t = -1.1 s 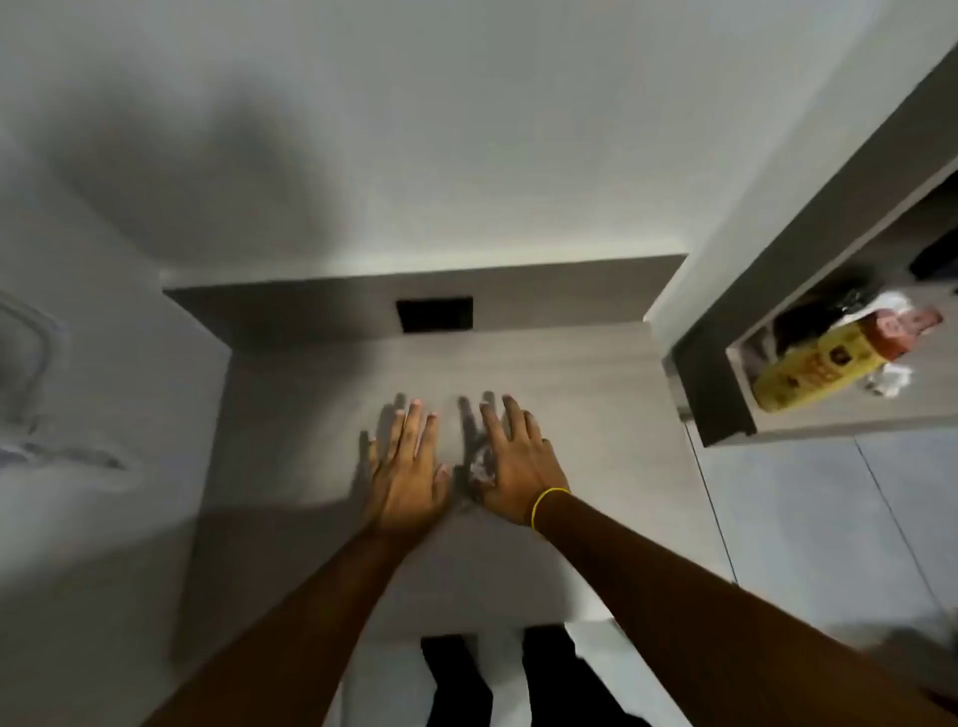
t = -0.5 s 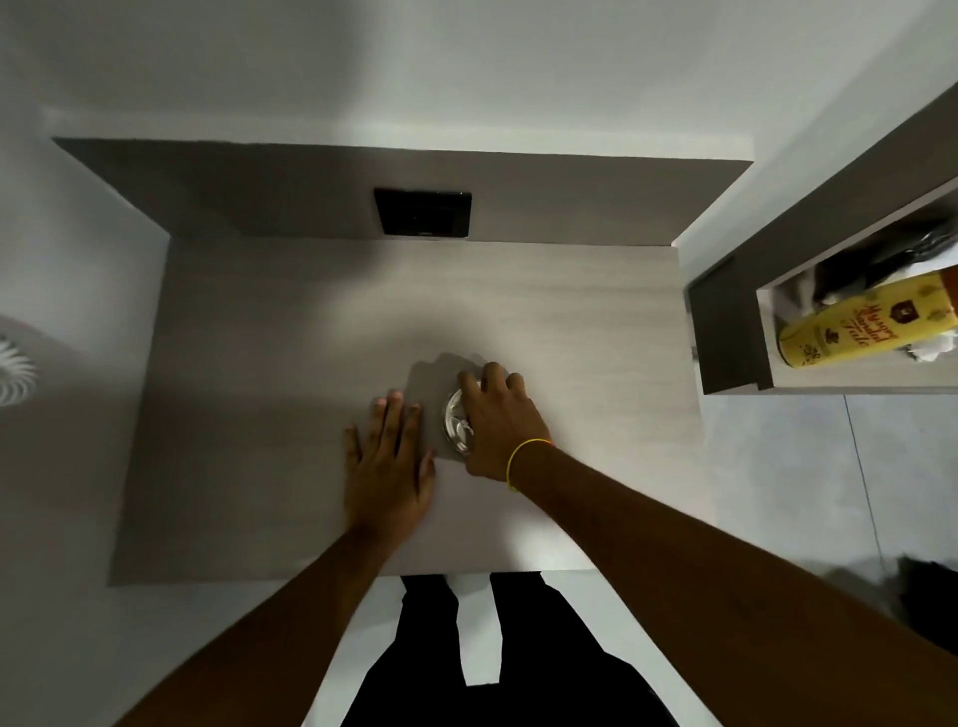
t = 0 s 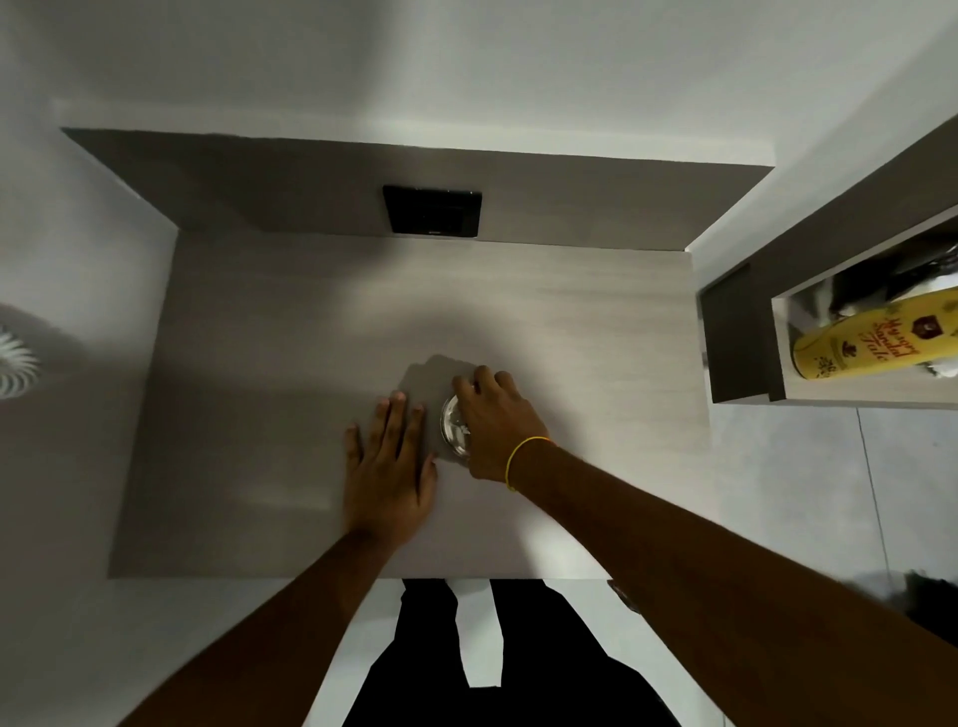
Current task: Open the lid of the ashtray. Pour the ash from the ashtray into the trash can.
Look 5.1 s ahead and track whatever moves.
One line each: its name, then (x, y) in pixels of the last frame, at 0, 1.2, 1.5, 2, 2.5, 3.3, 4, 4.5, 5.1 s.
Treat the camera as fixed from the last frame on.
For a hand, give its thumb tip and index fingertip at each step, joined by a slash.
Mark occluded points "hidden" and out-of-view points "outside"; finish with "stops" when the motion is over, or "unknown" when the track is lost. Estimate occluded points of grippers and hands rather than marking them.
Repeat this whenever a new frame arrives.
round metal ashtray lid with center hole: (477, 424) (571, 419) stops
round metal ashtray bowl: hidden (482, 419) (482, 419) (485, 412) (758, 499) (716, 574) (679, 560) (677, 560) (776, 614)
left hand: (426, 456)/(411, 407) (426, 455)/(409, 409) (426, 454)/(409, 408) (439, 446)/(428, 401) (654, 516)/(693, 476) (705, 573)/(706, 560) (708, 575)/(698, 561) (708, 575)/(695, 560) (711, 585)/(707, 551)
right hand: (474, 469)/(461, 387) (559, 467)/(566, 381) (547, 448)/(563, 378) (512, 404)/(503, 365) (783, 538)/(791, 484) (714, 591)/(731, 547) (687, 576)/(671, 540) (688, 579)/(673, 550) (792, 645)/(805, 614)

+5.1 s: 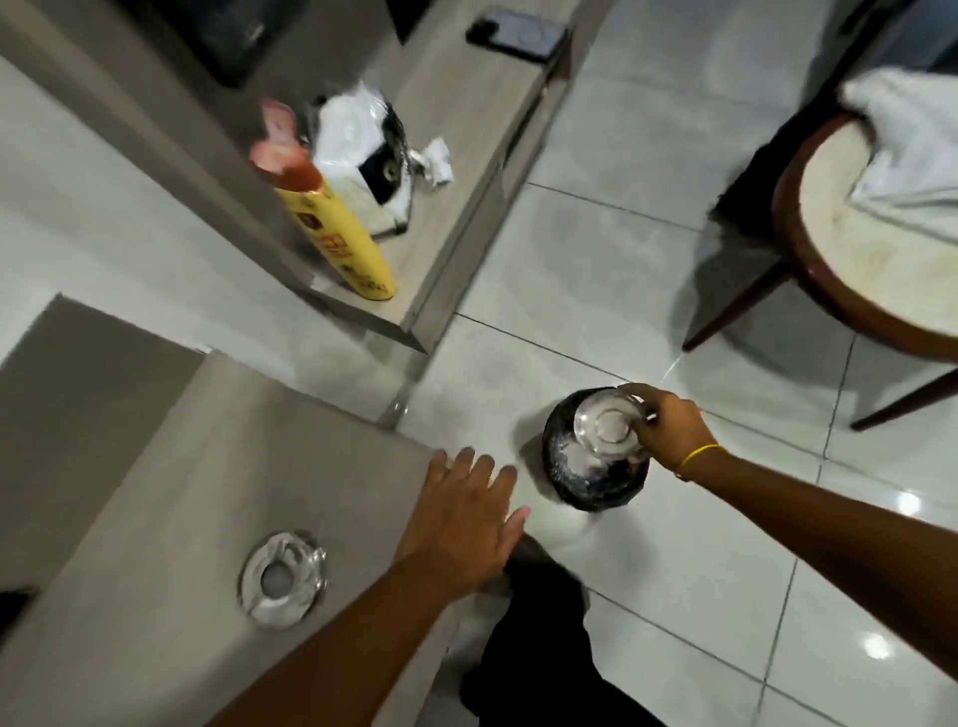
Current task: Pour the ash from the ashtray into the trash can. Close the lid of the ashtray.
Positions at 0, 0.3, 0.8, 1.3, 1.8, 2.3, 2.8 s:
round metal ashtray lid with center hole: (281, 579) (281, 579) (281, 579) (281, 579) (278, 581) outside outside
round metal ashtray bowl: (609, 426) (499, 444) (190, 680) outside outside outside hidden
left hand: (518, 513)/(499, 485) (505, 551)/(457, 493) outside outside outside outside outside
right hand: (637, 432)/(618, 400) (541, 417)/(505, 394) (187, 635)/(180, 625) (202, 690)/(179, 674) (268, 668)/(218, 609) outside/(114, 711) outside

